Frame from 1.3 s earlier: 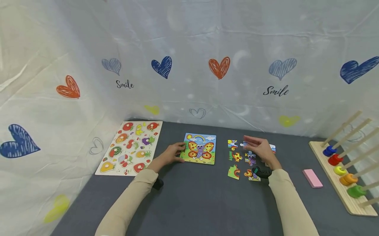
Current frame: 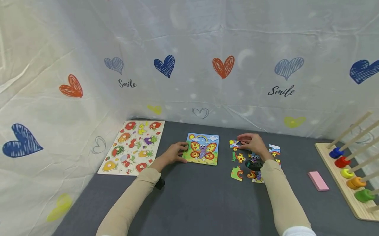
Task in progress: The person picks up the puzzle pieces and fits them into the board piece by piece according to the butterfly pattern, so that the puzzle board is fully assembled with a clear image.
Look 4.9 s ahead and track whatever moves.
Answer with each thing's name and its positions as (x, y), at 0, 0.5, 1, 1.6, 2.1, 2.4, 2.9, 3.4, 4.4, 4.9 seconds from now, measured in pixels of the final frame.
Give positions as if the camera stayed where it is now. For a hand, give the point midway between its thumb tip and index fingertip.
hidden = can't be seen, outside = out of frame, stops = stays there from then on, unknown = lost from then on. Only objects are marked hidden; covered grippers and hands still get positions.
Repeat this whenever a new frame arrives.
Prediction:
sun corner puzzle piece: (234, 144) (232, 143) (230, 143) (230, 143) (231, 143) (231, 142) (230, 142) (220, 139) (202, 140) (199, 138)
right hand: (237, 143) (234, 142) (233, 143) (232, 143) (232, 143) (234, 143) (234, 142) (224, 140) (208, 141) (203, 140)

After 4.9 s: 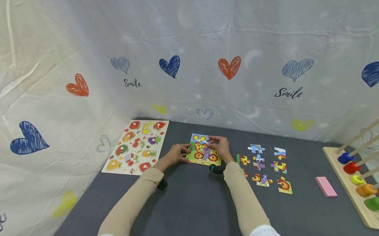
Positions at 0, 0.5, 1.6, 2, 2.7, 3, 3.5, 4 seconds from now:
right hand: (207, 141) (201, 140) (198, 140) stops

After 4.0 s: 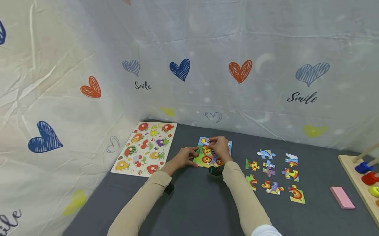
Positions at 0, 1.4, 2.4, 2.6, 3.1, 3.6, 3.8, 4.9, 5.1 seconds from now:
right hand: (207, 142) (207, 143) (239, 144) (250, 146) (272, 151) stops

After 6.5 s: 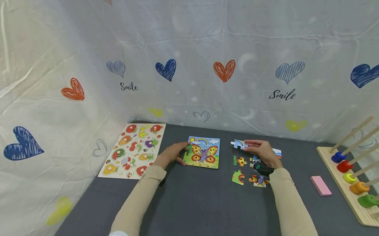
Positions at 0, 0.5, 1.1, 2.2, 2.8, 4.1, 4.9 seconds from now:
rainbow puzzle piece: (239, 144) (228, 143) (215, 141) (204, 142) stops
right hand: (244, 145) (233, 144) (219, 142) (207, 142) (206, 142) (212, 139) (249, 140)

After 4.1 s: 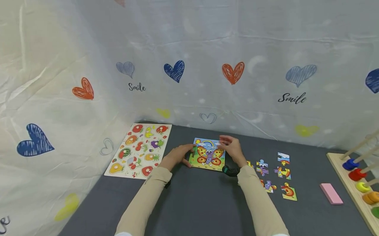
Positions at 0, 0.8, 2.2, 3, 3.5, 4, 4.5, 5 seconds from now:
cloud corner puzzle piece: hidden (286, 158) (286, 158) (285, 157) (281, 153) (266, 150) (249, 148) (231, 146)
right hand: (218, 141) (257, 144) (286, 155) (287, 157) (283, 153) (269, 150) (251, 148) (233, 146)

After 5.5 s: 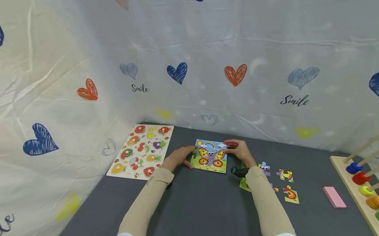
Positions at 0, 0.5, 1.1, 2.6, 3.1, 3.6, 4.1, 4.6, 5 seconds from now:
tree and yellow wing puzzle piece: (248, 166) (248, 166) (248, 166) (248, 166) (248, 167) (241, 162) stops
right hand: (222, 146) (221, 147) (220, 147) (252, 161) (249, 167) (242, 162) stops

